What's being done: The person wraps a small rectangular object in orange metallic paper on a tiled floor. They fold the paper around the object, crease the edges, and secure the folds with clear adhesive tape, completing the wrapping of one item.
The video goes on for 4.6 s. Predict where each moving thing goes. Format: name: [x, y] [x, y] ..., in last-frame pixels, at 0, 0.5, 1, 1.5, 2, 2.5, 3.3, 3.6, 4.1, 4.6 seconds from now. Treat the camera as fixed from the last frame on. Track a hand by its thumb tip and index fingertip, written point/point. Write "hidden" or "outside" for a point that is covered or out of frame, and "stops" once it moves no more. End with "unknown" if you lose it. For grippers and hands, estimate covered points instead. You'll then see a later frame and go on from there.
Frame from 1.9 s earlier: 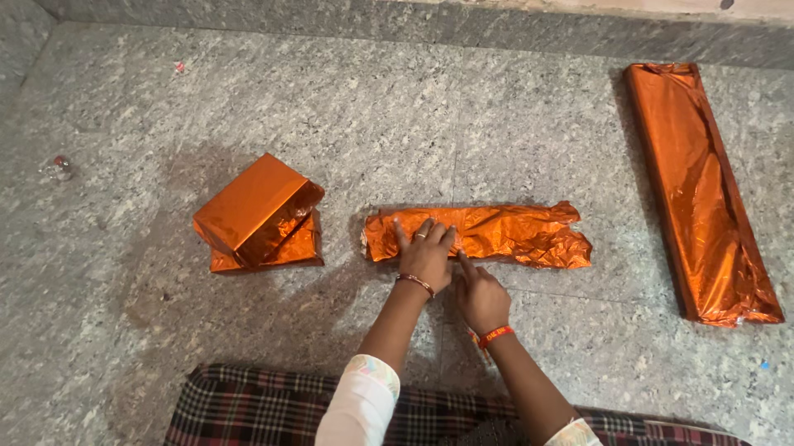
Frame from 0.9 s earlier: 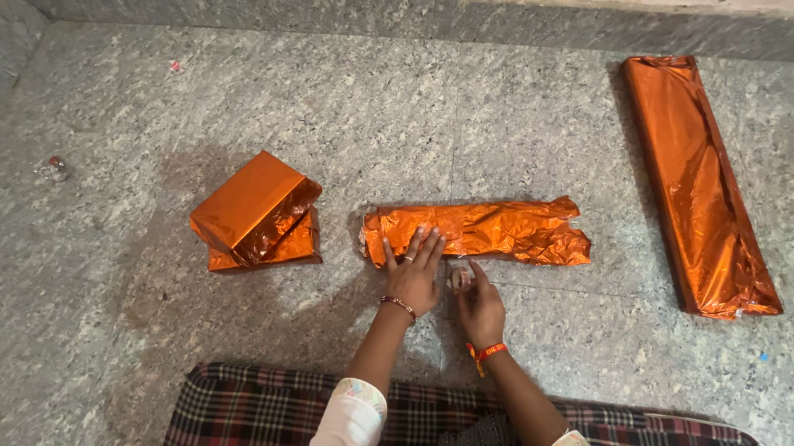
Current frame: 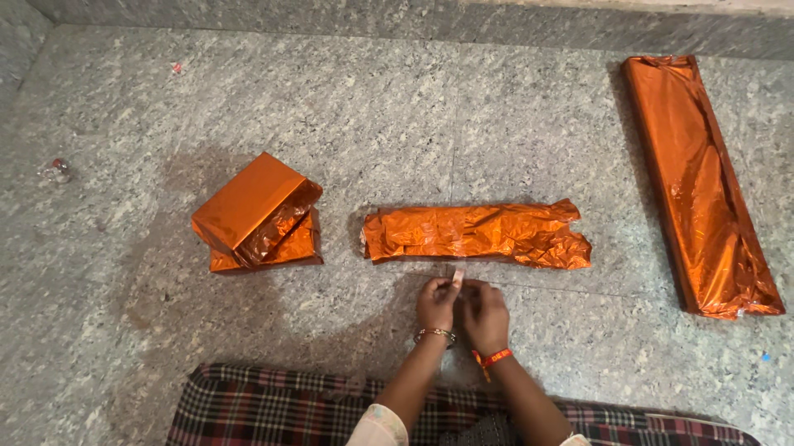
roll of clear tape: [457, 280] [447, 279] [447, 272] [445, 272] [450, 273] [454, 280] [453, 282] [455, 290] [446, 294] [451, 302]
left hand: [459, 280]/[452, 281] [451, 278]/[448, 269] [448, 277]/[447, 260] [448, 275]/[446, 260] [452, 279]/[448, 260] [458, 286]/[446, 263] [455, 292]/[449, 265] [459, 302]/[449, 270] [462, 303]/[437, 261] [434, 238]/[419, 216]
right hand: [466, 299]/[470, 284] [458, 298]/[464, 288] [469, 297]/[452, 279] [468, 296]/[453, 278] [480, 279]/[476, 266] [466, 267]/[465, 260] [476, 285]/[481, 278] [474, 293]/[478, 286] [499, 268]/[505, 269] [513, 248]/[507, 263]

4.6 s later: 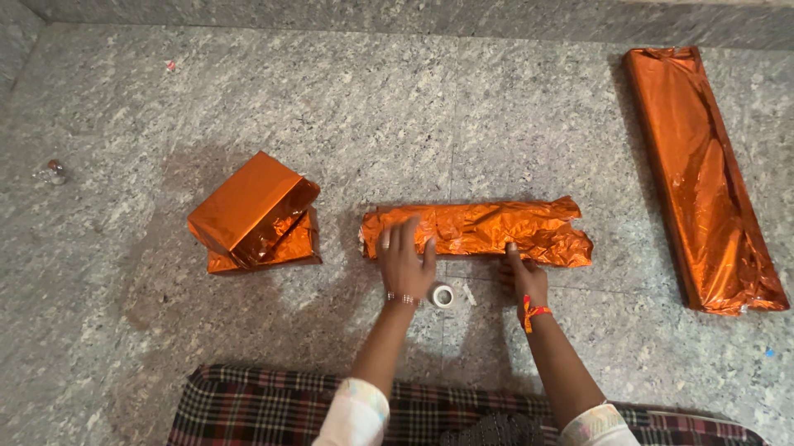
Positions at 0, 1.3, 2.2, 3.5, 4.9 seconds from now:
small crinkled orange foil package: [476, 230] [448, 234] [432, 219] [425, 232] [429, 234]
left hand: [433, 237]/[416, 215] [437, 225]/[428, 205] [421, 202]/[419, 184] [414, 241]/[417, 239] [407, 221]/[414, 225]
right hand: [512, 247]/[507, 262] [476, 213]/[472, 219] [448, 213]/[455, 182] [433, 252]/[435, 245] [442, 243]/[445, 224]

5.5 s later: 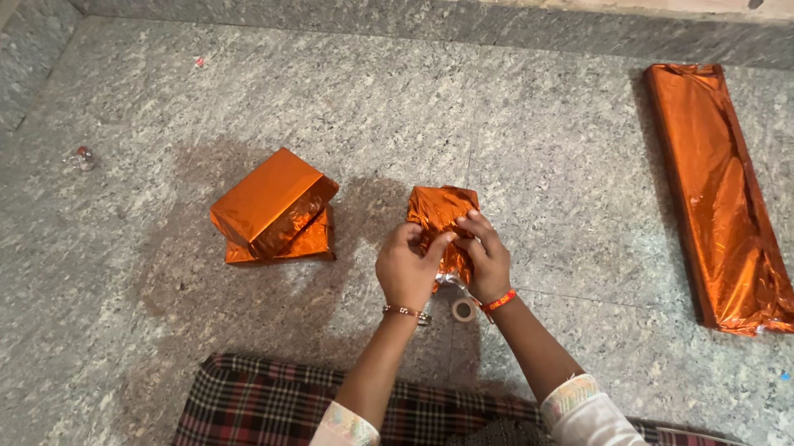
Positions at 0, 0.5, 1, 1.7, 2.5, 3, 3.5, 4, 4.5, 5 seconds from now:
small crinkled orange foil package: [444, 230] [444, 234] [443, 226] [442, 223] [430, 246] [421, 274] [411, 280] stops
left hand: [444, 235]/[421, 233] [429, 232]/[421, 227] [430, 225]/[412, 210] [432, 217]/[418, 220] [425, 208]/[407, 205] [408, 242]/[416, 229] [402, 248]/[413, 229] [399, 245]/[419, 235] [406, 236]/[428, 234] [400, 232]/[423, 236]
right hand: [458, 245]/[460, 239] [489, 253]/[464, 241] [456, 234]/[466, 235] [454, 225]/[468, 232] [452, 222]/[460, 220] [435, 247]/[440, 246] [435, 256]/[442, 250] [436, 259]/[437, 253] [430, 256]/[430, 253] [430, 253]/[429, 249]

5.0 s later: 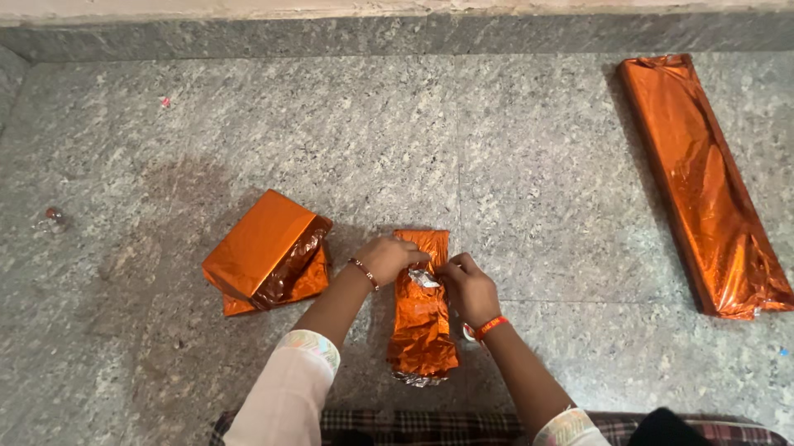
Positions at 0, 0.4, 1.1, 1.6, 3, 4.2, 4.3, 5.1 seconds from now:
small crinkled orange foil package: [422, 305] [421, 308] [416, 314] [416, 317] [411, 317] [408, 319] stops
left hand: [406, 258]/[429, 258] [423, 260]/[430, 256] [418, 265]/[418, 258] [408, 273]/[401, 262] [414, 260]/[404, 267] [406, 268]/[405, 278] [406, 269]/[406, 277] [400, 282]/[405, 265]
right hand: [441, 276]/[439, 272] [440, 279]/[439, 275] [431, 302]/[424, 277] [427, 281]/[421, 279] [415, 273]/[410, 286] [412, 280]/[422, 276] [412, 279]/[419, 279] [412, 282]/[417, 286]

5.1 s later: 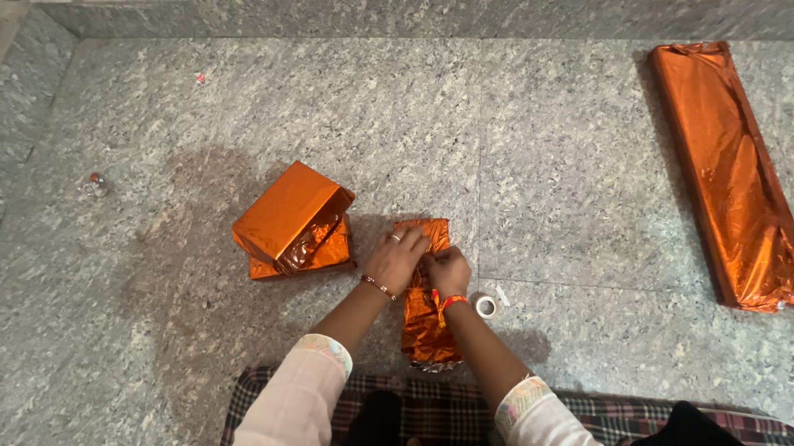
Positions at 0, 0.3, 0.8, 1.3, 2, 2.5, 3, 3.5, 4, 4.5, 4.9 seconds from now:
roll of clear tape: [485, 306] [485, 306] [485, 306] [472, 324] [438, 233] [430, 236] [429, 236] [422, 240] [422, 244] [437, 253] [439, 256]
left hand: [416, 254]/[422, 239] [412, 264]/[438, 246] [408, 270]/[427, 253] [403, 275]/[428, 251] [420, 289]/[422, 271] [410, 273]/[421, 266] [405, 243]/[413, 235] [405, 239]/[416, 213] [415, 246]/[420, 231] [426, 259]/[433, 250] [432, 263]/[433, 258]
right hand: [428, 256]/[433, 261] [431, 254]/[433, 257] [502, 270]/[502, 263] [481, 311]/[480, 304] [436, 248]/[434, 238] [432, 249]/[426, 246] [431, 249]/[425, 247] [429, 256]/[420, 244] [441, 241]/[421, 239] [455, 243]/[440, 244] [454, 242]/[440, 245]

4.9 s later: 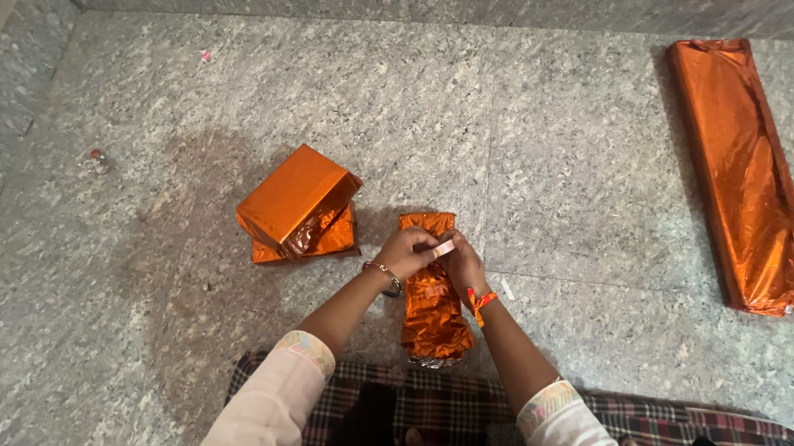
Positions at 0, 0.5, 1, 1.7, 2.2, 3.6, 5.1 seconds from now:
roll of clear tape: [443, 249] [439, 250] [435, 247] [428, 249] [415, 248] [417, 248] [422, 249]
left hand: [436, 256]/[437, 251] [435, 256]/[429, 253] [435, 249]/[427, 255] [425, 248]/[425, 250] [413, 237]/[417, 241] [406, 228]/[416, 236] [417, 235]/[425, 238]
right hand: [458, 236]/[444, 239] [449, 240]/[438, 243] [445, 239]/[430, 243] [431, 249]/[425, 239] [426, 254]/[422, 243] [423, 265]/[418, 253] [429, 261]/[420, 259]

